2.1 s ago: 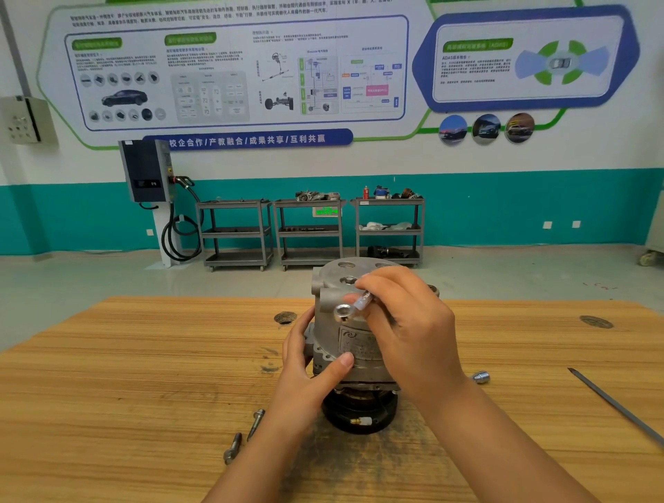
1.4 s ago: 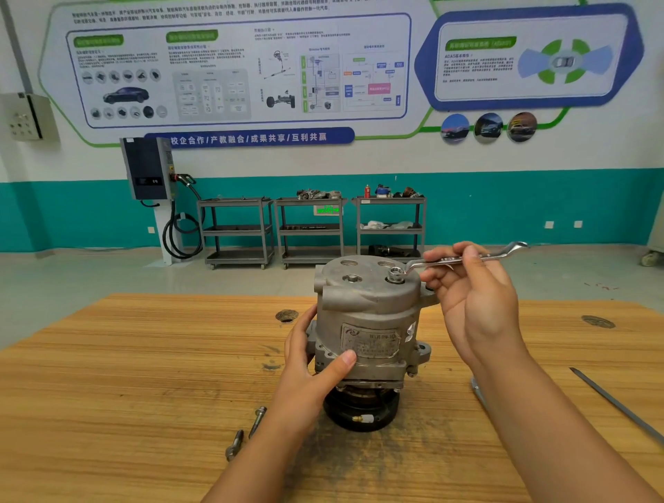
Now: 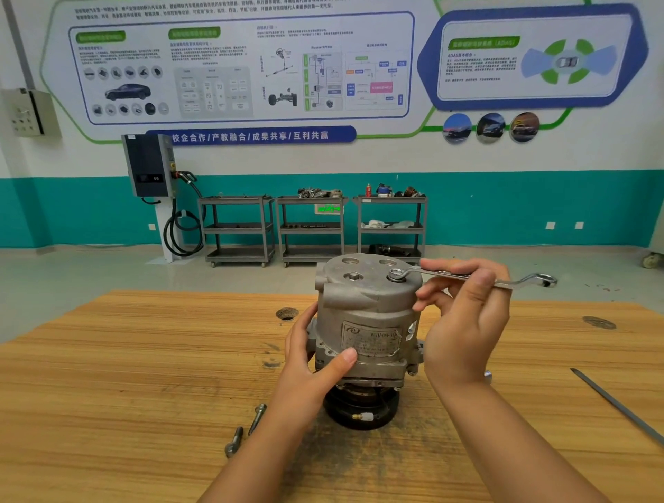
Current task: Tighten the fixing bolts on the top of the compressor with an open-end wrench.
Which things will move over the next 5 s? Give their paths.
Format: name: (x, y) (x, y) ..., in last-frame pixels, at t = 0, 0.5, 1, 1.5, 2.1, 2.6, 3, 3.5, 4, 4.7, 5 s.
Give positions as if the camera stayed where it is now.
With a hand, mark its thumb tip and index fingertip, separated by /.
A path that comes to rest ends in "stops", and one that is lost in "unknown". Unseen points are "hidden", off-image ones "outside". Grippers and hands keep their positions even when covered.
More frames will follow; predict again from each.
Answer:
silver offset ring wrench: (469, 278) (397, 295) (391, 287) (467, 254) (464, 270) (457, 292) (371, 302) (442, 246) (462, 259) (469, 281) (435, 297)
right hand: (488, 263)/(455, 263) (377, 274)/(375, 281) (367, 264)/(363, 260) (476, 235)/(457, 243) (477, 256)/(453, 260) (458, 272)/(423, 278) (359, 282)/(366, 293) (413, 231)/(395, 240) (472, 246)/(462, 248) (483, 267)/(459, 267) (423, 272)/(401, 275)

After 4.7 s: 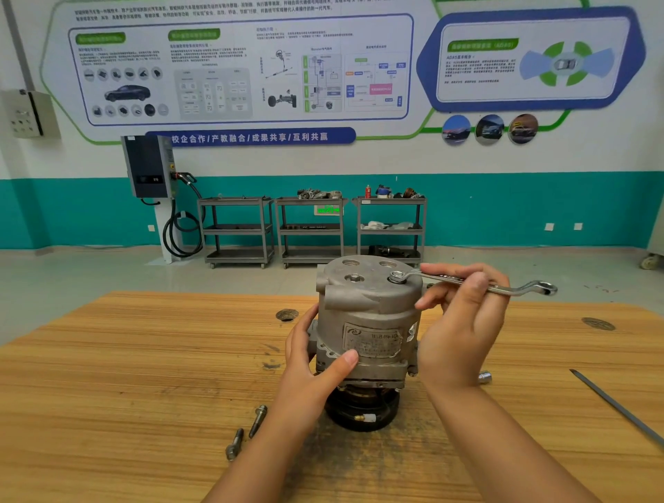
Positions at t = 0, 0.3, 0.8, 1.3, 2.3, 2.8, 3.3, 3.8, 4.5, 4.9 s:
silver offset ring wrench: (469, 283) (435, 298) (366, 298) (468, 254) (469, 281) (446, 301) (364, 301) (387, 290) (465, 265) (466, 275)
right hand: (482, 269)/(459, 269) (424, 274)/(401, 276) (371, 286)/(361, 266) (463, 241)/(467, 232) (490, 270)/(475, 273) (437, 279)/(419, 274) (361, 289)/(359, 279) (368, 272)/(363, 266) (481, 251)/(482, 250) (494, 265)/(486, 270)

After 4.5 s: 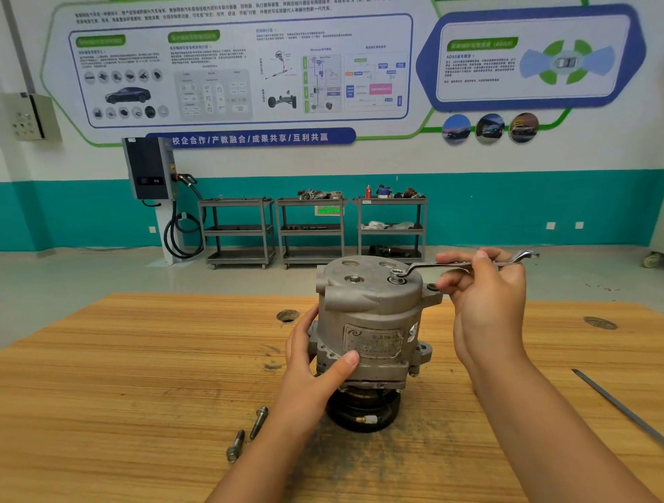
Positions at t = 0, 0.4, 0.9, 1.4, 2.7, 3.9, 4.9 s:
silver offset ring wrench: (465, 265) (466, 275) (468, 285) (409, 311) (472, 262) (455, 294) (355, 288)
right hand: (481, 251)/(482, 250) (494, 265)/(486, 270) (503, 273)/(467, 264) (384, 289)/(382, 298) (538, 243)/(489, 247) (470, 256)/(445, 280) (351, 284)/(349, 281)

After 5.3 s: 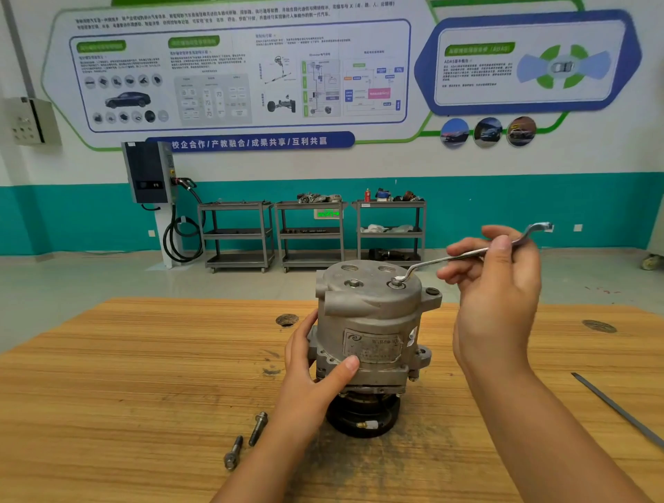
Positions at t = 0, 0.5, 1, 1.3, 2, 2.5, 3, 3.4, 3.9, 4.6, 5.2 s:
silver offset ring wrench: (473, 252) (461, 266) (470, 284) (456, 294) (357, 302) (467, 259) (460, 276) (468, 289) (427, 303) (457, 263) (463, 267)
right hand: (508, 234)/(485, 230) (496, 254)/(477, 246) (491, 277)/(483, 274) (459, 282)/(437, 275) (352, 292)/(343, 277) (466, 248)/(464, 238) (462, 268)/(460, 259) (480, 279)/(459, 273) (413, 282)/(390, 275) (433, 245)/(411, 244) (466, 258)/(453, 251)

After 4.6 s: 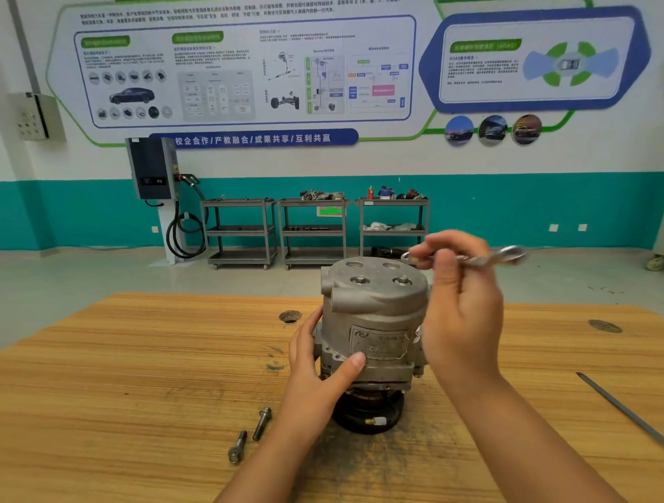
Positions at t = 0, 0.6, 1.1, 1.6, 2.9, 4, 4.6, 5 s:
silver offset ring wrench: (465, 259) (470, 264) (464, 261) (475, 279) (486, 255) (464, 295) (377, 304) (479, 257)
right hand: (440, 241)/(419, 240) (472, 256)/(459, 248) (466, 249)/(447, 247) (487, 262)/(457, 259) (472, 243)/(467, 241) (462, 272)/(435, 272) (376, 291)/(376, 274) (475, 239)/(456, 248)

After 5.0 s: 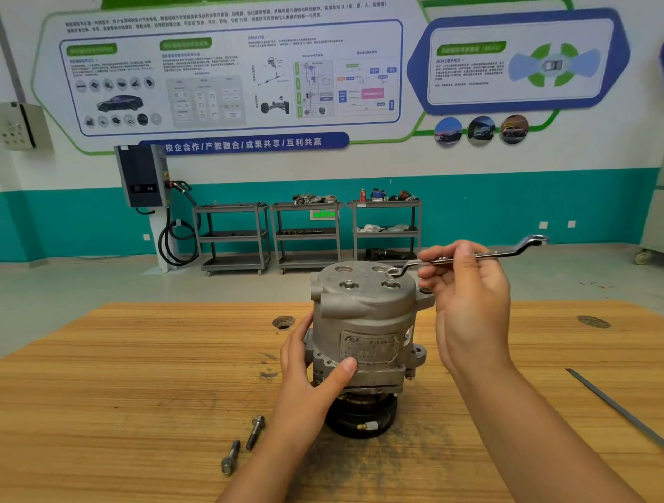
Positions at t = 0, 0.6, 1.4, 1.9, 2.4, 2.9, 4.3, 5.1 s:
silver offset ring wrench: (465, 258) (450, 267) (446, 296) (376, 300) (395, 297) (410, 295) (424, 275) (441, 276)
left hand: (362, 365)/(319, 311) (363, 364)/(320, 311) (363, 365)/(320, 310) (354, 359)/(311, 312) (366, 365)/(314, 307) (377, 361)/(304, 318) (316, 329)/(287, 294) (270, 391)/(260, 384)
right hand: (461, 241)/(442, 250) (452, 253)/(437, 260) (440, 274)/(411, 279) (366, 284)/(367, 295) (381, 278)/(378, 288) (387, 278)/(386, 278) (401, 265)/(390, 271) (419, 265)/(404, 273)

